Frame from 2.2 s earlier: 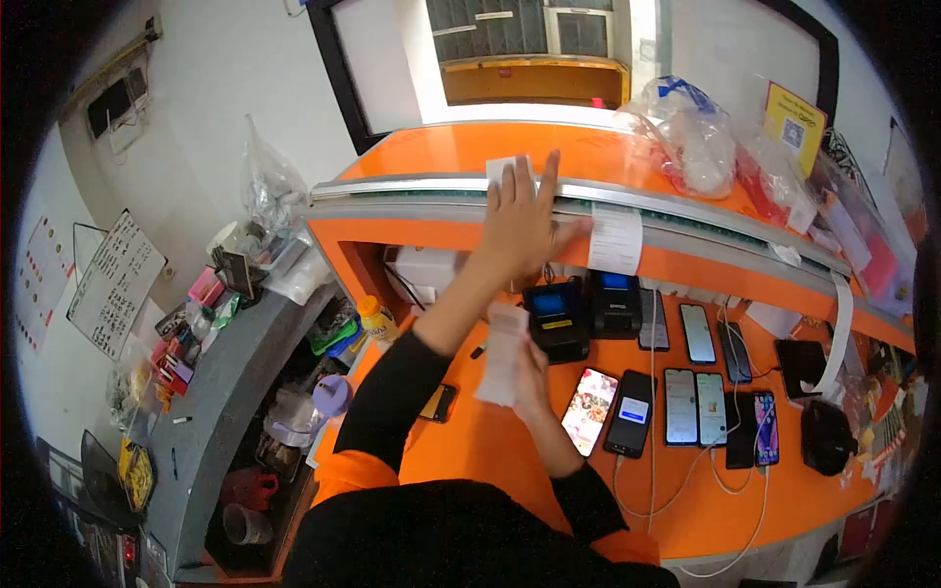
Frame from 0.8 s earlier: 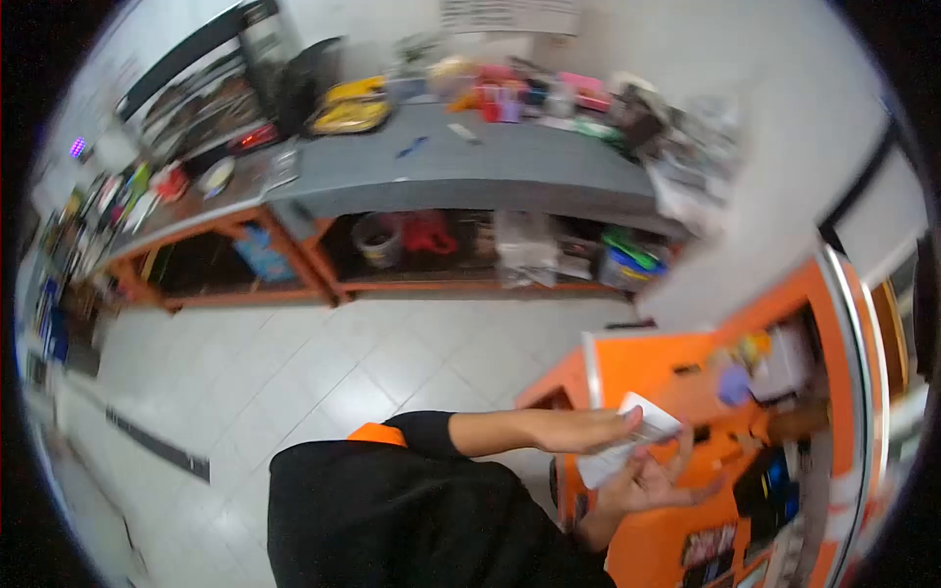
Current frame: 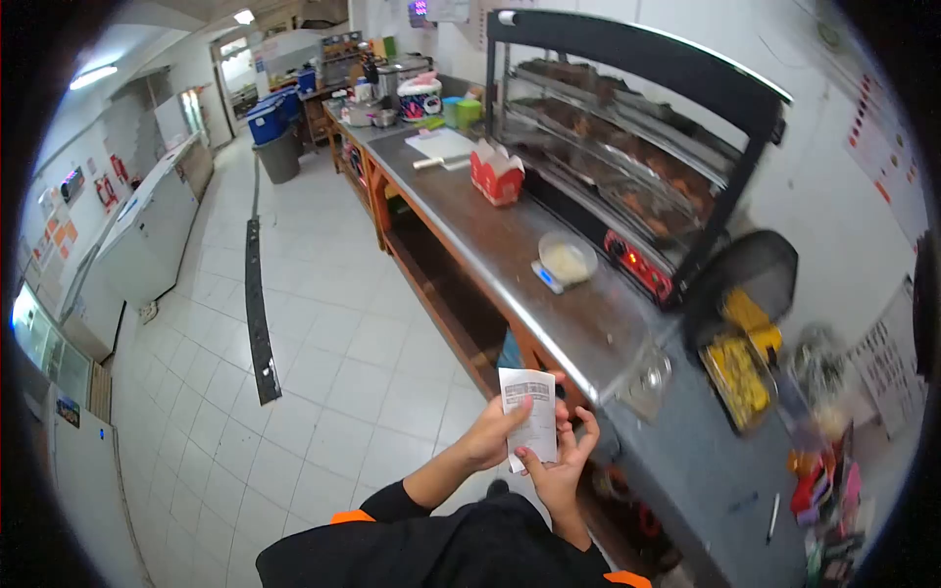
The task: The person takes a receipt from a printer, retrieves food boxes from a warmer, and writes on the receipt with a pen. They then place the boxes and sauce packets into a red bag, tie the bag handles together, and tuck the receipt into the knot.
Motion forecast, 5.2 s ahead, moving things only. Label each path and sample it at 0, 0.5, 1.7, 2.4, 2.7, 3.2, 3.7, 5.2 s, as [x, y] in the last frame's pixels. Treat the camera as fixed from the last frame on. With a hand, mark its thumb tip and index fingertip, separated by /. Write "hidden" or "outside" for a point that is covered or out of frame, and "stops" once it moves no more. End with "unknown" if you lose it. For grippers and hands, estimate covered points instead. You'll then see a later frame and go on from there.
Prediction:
white paper receipt: [529, 417] [428, 184] [547, 17] hidden hidden hidden hidden hidden
white paper receipt: [507, 18] [507, 18] [507, 18] [507, 70] [545, 140] [700, 291] [793, 390] [744, 535]
red takeaway food box: [490, 166] [490, 166] [491, 170] [522, 167] [590, 215] [736, 440] [787, 471] [751, 461]
red takeaway food box: [501, 179] [488, 147] [490, 154] [494, 141] [540, 161] [705, 423] [772, 448] [755, 455]
blue pen: [743, 503] [743, 503] [743, 503] [743, 503] [743, 503] [743, 503] [743, 503] [736, 542]
left hand: [516, 387]/[554, 376] [420, 169]/[438, 171] [549, 22]/[544, 8] [500, 70]/[510, 65] [530, 154]/[551, 139] [677, 252]/[705, 309] [782, 363]/[784, 397] [746, 527]/[734, 534]
right hand: [516, 451]/[577, 408] [518, 165]/[510, 154] [500, 170]/[499, 167] [514, 161]/[514, 162] [569, 198]/[573, 192] [738, 438]/[737, 434] [793, 450]/[792, 452] [734, 554]/[749, 534]

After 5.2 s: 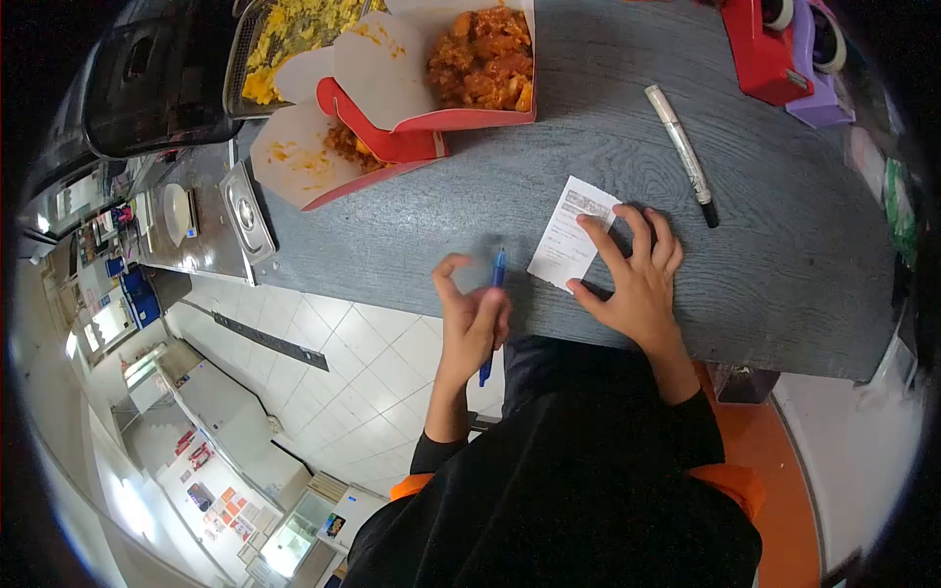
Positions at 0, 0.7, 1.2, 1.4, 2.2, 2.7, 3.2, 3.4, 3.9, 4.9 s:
red takeaway food box: [463, 66] [463, 66] [463, 66] [463, 66] [463, 66] [463, 66] [549, 80] [595, 96] [589, 110] [607, 124]
blue pen: [493, 313] [495, 310] [494, 306] [513, 305] [473, 283] [548, 244] stops
left hand: [474, 281]/[497, 278] [532, 262]/[522, 259] [528, 266]/[516, 269] [539, 265]/[529, 265] [490, 244]/[486, 247] [477, 229]/[443, 182] [418, 143]/[461, 100] [469, 164]/[506, 128] [538, 80]/[549, 25] [562, 103]/[554, 57]
right hand: [582, 285]/[589, 227] [583, 284]/[588, 224] [584, 280]/[587, 222] [583, 277]/[586, 223] [583, 278]/[587, 221] [587, 266]/[611, 203] [548, 158]/[570, 48] [657, 124]/[678, 29] [635, 98]/[648, 33] [626, 135]/[611, 79]

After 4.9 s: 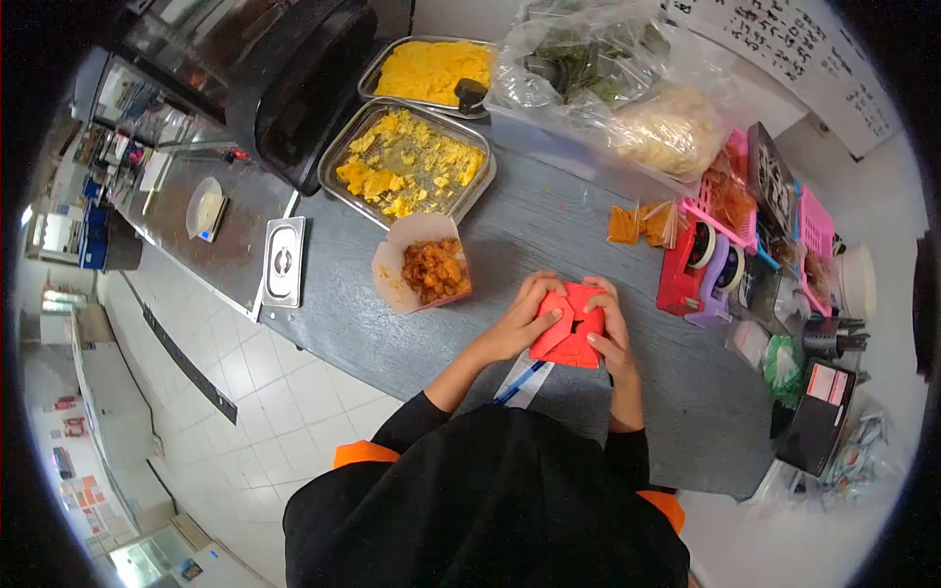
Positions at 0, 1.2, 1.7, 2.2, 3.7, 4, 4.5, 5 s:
red takeaway food box: [423, 266] [423, 266] [429, 265] [432, 316] [420, 319] stops
left hand: [558, 316]/[563, 292] [537, 293]/[538, 275] [371, 261]/[397, 237] [368, 312]/[391, 290] [414, 307]/[407, 284] stops
right hand: [580, 336]/[582, 309] [565, 321]/[570, 300] [476, 288]/[476, 262] [498, 324]/[494, 292] [427, 320]/[432, 299] [430, 318]/[433, 296] [423, 319]/[433, 297] [420, 319]/[429, 301]

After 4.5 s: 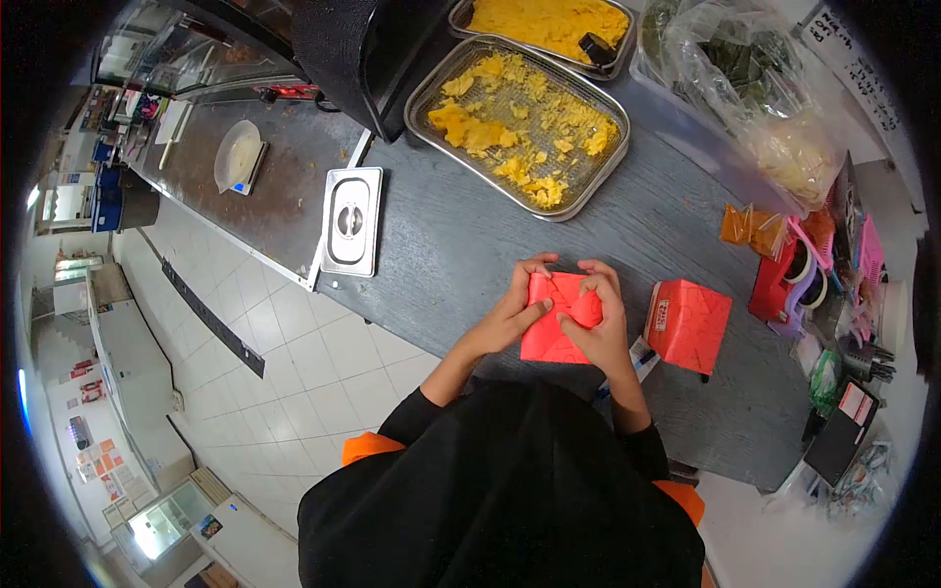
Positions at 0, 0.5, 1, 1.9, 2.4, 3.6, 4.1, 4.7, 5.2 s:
red takeaway food box: [560, 316] [561, 317] [558, 318] [599, 274] [626, 280] stops
red fabric bag: hidden hidden hidden hidden hidden [573, 280] [560, 301] stops
left hand: [550, 302]/[550, 274] [550, 303]/[549, 276] [557, 292]/[546, 256] [585, 277]/[565, 255] [624, 431]/[626, 421] [584, 434]/[582, 426] [563, 346]/[565, 342] [555, 349]/[552, 343] [555, 349]/[554, 342]
right hand: [563, 315]/[581, 293] [559, 315]/[576, 297] [565, 317]/[574, 275] [589, 362]/[599, 347] [691, 441]/[705, 435] [577, 317]/[580, 300] [574, 358]/[571, 350] [560, 308]/[558, 297] [543, 310]/[544, 299]

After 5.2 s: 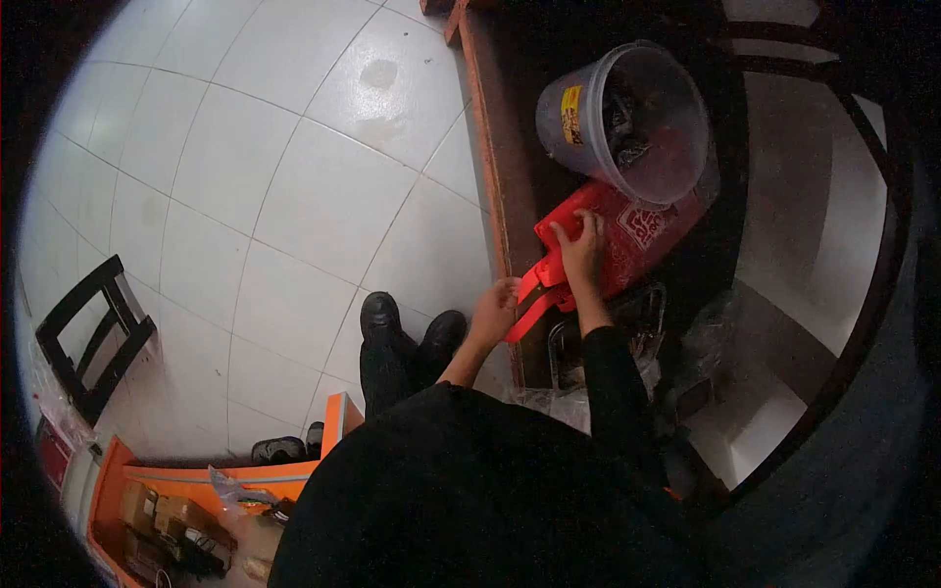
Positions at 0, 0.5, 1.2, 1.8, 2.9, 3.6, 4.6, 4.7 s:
red fabric bag: [606, 238] [595, 237] [511, 352] hidden hidden hidden hidden hidden
left hand: [512, 298]/[517, 285] [547, 270]/[551, 263] [422, 357]/[466, 328] unknown
right hand: [559, 225]/[576, 215] [597, 236]/[603, 225] [447, 455]/[474, 425] unknown

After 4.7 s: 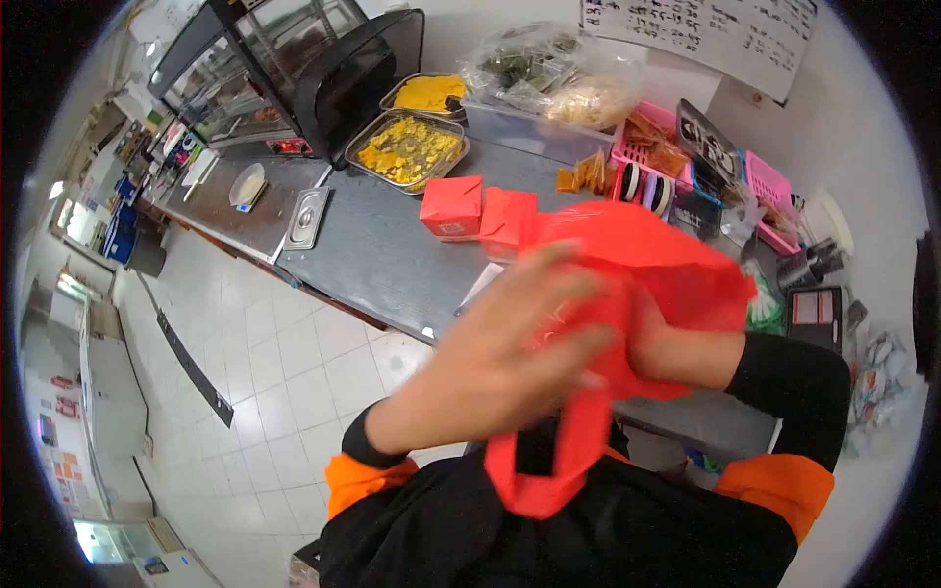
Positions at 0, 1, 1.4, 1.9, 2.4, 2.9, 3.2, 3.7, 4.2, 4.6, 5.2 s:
red fabric bag: [632, 301] [576, 322] [634, 353] [619, 335] [713, 344] [695, 349] [700, 331] [706, 327] [700, 348] [683, 317] [680, 330]
plastic-wrapped black cutlery: hidden hidden hidden hidden hidden hidden hidden [822, 379] [755, 341] [687, 339] [647, 331]
left hand: [570, 368]/[607, 321] [595, 356]/[608, 342] [590, 291]/[592, 273] [578, 311]/[608, 330] [651, 270]/[656, 288] [662, 294]/[671, 303] [668, 279]/[675, 286] [670, 277]/[679, 284] [664, 319]/[666, 317] [678, 359]/[691, 337] [635, 349]/[631, 348]
right hand: [621, 275]/[592, 262] [651, 381]/[655, 376] [665, 383]/[676, 371] [686, 346]/[702, 349] [774, 384]/[772, 351] [857, 378]/[857, 368] [821, 385]/[821, 384] [815, 397]/[816, 400] [758, 351]/[751, 345] [677, 330]/[673, 316] [669, 339]/[665, 320]

